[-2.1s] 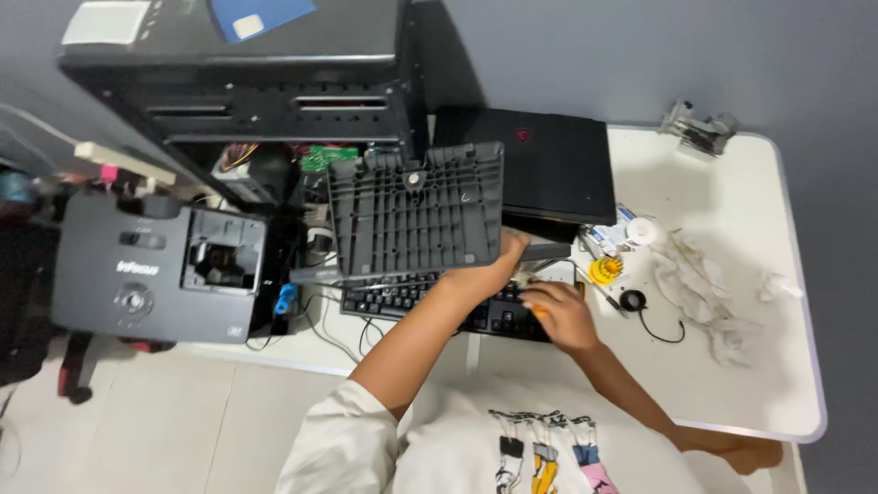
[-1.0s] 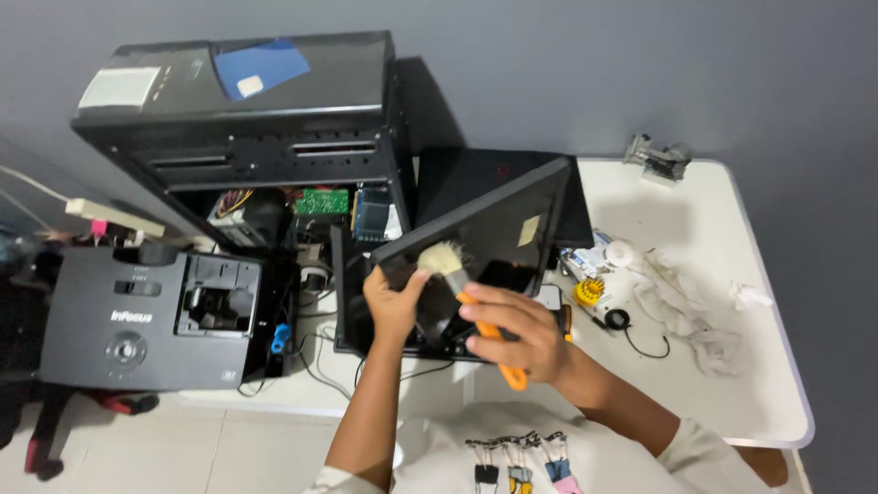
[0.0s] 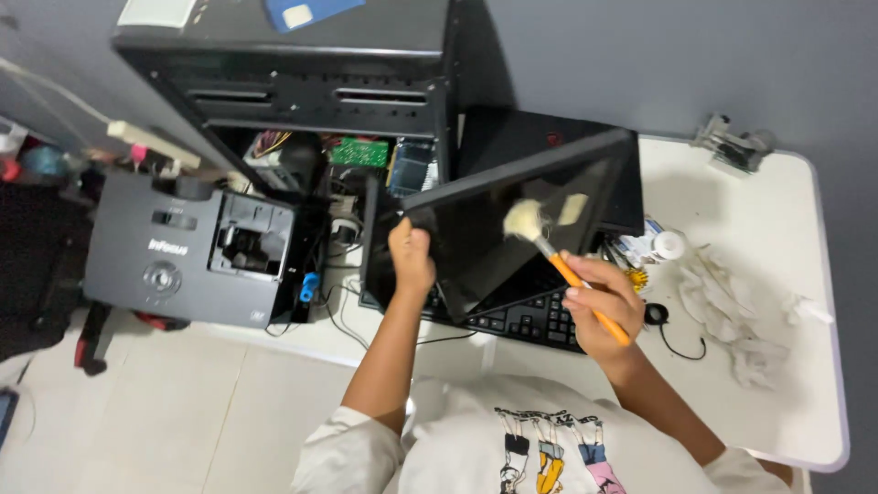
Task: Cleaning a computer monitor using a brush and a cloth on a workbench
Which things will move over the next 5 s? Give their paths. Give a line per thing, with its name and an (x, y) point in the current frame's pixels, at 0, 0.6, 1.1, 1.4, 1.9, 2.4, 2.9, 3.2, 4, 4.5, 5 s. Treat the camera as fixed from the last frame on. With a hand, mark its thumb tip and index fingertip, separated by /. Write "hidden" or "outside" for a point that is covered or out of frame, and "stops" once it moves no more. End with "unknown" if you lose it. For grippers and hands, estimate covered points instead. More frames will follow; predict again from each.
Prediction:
black computer monitor with stand: (510, 226) (528, 248) (527, 246) (525, 238) (526, 240) (524, 236) (524, 238) (520, 236) (530, 240) (525, 233) (521, 248)
orange-handled brush: (565, 270) (498, 320) (501, 338) (523, 287) (520, 327) (530, 317) (663, 257) (552, 320) (577, 322) (478, 300) (604, 286)
left hand: (418, 224)/(435, 230) (432, 245)/(443, 252) (395, 242)/(451, 242) (427, 246)/(442, 247) (444, 244)/(440, 250) (440, 240)/(437, 250) (445, 252)/(430, 262) (438, 241)/(439, 250) (417, 244)/(445, 238) (408, 254)/(449, 232) (449, 243)/(435, 248)
right hand: (565, 296)/(568, 294) (503, 329)/(497, 333) (503, 352)/(504, 352) (518, 305)/(511, 310) (530, 336)/(517, 335) (525, 336)/(522, 335) (663, 277)/(651, 288) (548, 333)/(544, 334) (568, 328)/(555, 328) (487, 319)/(479, 325) (589, 253)/(587, 233)

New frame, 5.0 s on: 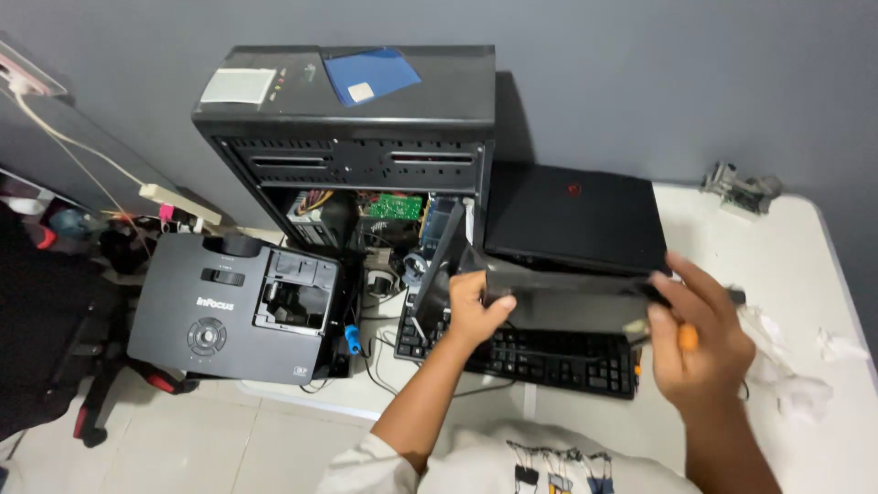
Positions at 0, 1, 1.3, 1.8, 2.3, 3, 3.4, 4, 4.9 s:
orange-handled brush: (683, 333) (632, 319) (633, 320) (632, 317) (632, 319) (633, 320) (640, 319) (637, 323) (633, 319)
left hand: (513, 296)/(496, 301) (495, 301)/(499, 288) (498, 303)/(500, 287) (494, 297)/(500, 284) (494, 301)/(501, 285) (494, 303)/(499, 283) (500, 296)/(502, 273) (502, 293)/(503, 274) (492, 288)/(475, 275)
right hand: (662, 302)/(661, 283) (620, 303)/(615, 276) (621, 301)/(615, 277) (620, 299)/(615, 276) (621, 299)/(615, 276) (625, 302)/(617, 277) (624, 299)/(621, 274) (626, 302)/(618, 274) (621, 297)/(614, 275)

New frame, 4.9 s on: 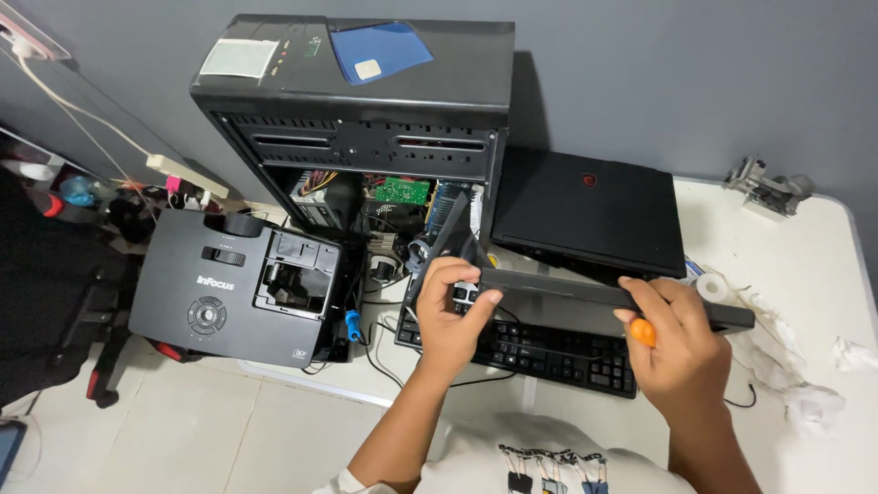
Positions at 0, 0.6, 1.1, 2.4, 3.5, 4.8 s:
left hand: (494, 289)/(477, 276) (483, 296)/(500, 298) (486, 295)/(496, 299) (487, 293)/(495, 296) (482, 292)/(497, 299) (482, 338)/(487, 340)

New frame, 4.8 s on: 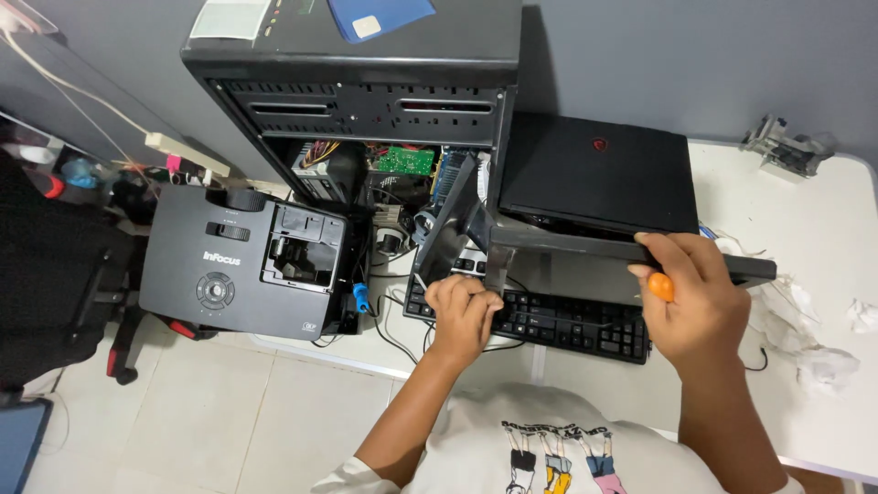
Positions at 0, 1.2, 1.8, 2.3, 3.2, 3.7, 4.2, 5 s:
black computer monitor with stand: (604, 261) (604, 255) (595, 252) (634, 263) (651, 282) (647, 278) (648, 275) (647, 284)
orange-handled brush: (660, 285) (666, 273) (652, 272) (747, 356) (681, 346) stops
white cleaning cloth: (786, 313) (786, 313) (786, 313) (786, 313) (790, 305) (810, 317) (770, 314) (789, 317)
left hand: (492, 300)/(497, 303) (432, 297)/(444, 295) (490, 323)/(462, 308) (608, 258)/(573, 229) (629, 279)/(579, 254) (621, 274)/(571, 250) (623, 268)/(573, 246) (627, 287)/(576, 259)
right hand: (644, 258)/(643, 240) (648, 243)/(645, 226) (632, 250)/(641, 223) (726, 340)/(699, 300) (772, 331)/(810, 313) (852, 305)/(850, 325) (780, 327)/(779, 318) (854, 329)/(842, 319)

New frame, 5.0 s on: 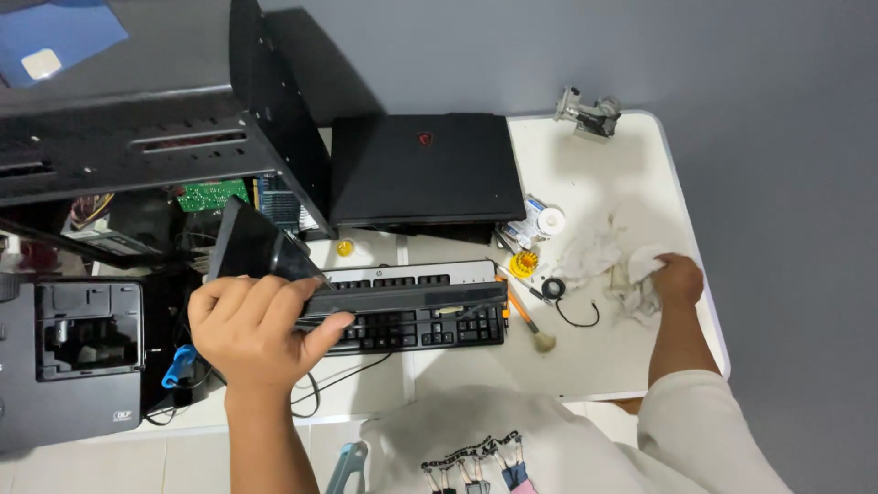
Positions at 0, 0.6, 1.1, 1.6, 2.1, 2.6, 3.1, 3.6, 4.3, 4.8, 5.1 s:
black computer monitor with stand: (398, 299) (391, 298) (344, 301) (351, 304) (351, 304) (329, 298) (362, 298) (384, 306) (371, 283) (380, 274) (378, 283)
white cleaning cloth: (617, 263) (622, 229) (450, 299) (244, 307) (199, 315) (402, 280) (451, 293) (515, 282) (458, 302) (461, 264) (422, 261)
left hand: (352, 318)/(313, 293) (347, 317)/(311, 290) (273, 368)/(250, 283) (40, 420)/(132, 256) (140, 402)/(138, 259) (172, 349)/(244, 269) (227, 294)/(264, 296) (217, 310)/(258, 307) (170, 302)/(203, 297) (238, 297)/(236, 311) (234, 297)/(263, 293)
right hand: (665, 262)/(656, 255) (624, 242)/(659, 226) (432, 337)/(470, 284) (209, 318)/(216, 290) (185, 340)/(172, 298) (405, 299)/(421, 256) (491, 293)/(481, 269) (537, 310)/(565, 297) (473, 296)/(474, 298) (452, 256)/(482, 223) (409, 259)/(444, 233)

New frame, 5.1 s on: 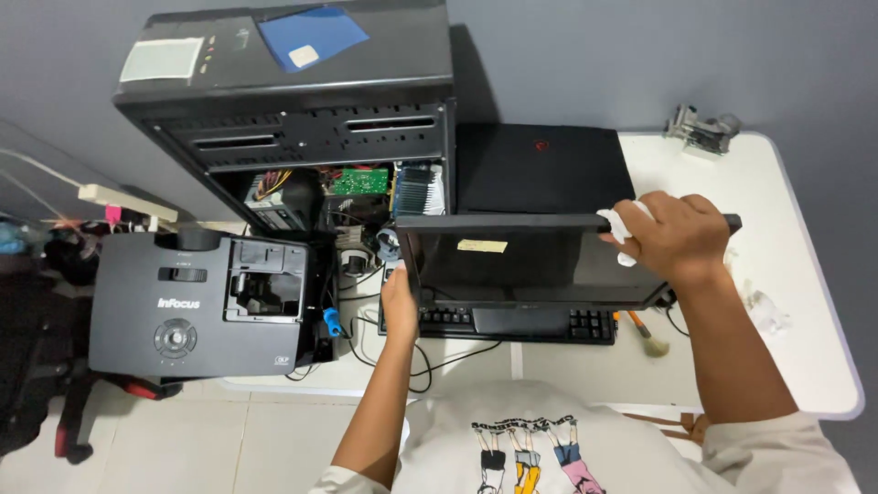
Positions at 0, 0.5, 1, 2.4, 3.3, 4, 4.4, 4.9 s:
black computer monitor with stand: (542, 261) (541, 258) (547, 254) (545, 251) (536, 246) (537, 254) (528, 252) (538, 242)
white cleaning cloth: (624, 231) (618, 224) (616, 221) (652, 222) (618, 253) (601, 281) (678, 178) (671, 257)
left hand: (400, 265)/(420, 266) (423, 242)/(421, 234) (454, 248)/(399, 215) (406, 237)/(417, 221) (395, 239)/(415, 230) (390, 248)/(409, 238) (389, 245)/(410, 243) (393, 257)/(405, 245)
right hand: (600, 232)/(631, 212) (595, 222)/(618, 208) (595, 214)/(614, 200) (647, 253)/(647, 229) (595, 262)/(622, 244) (573, 299)/(592, 277) (660, 197)/(693, 176) (647, 271)/(685, 258)

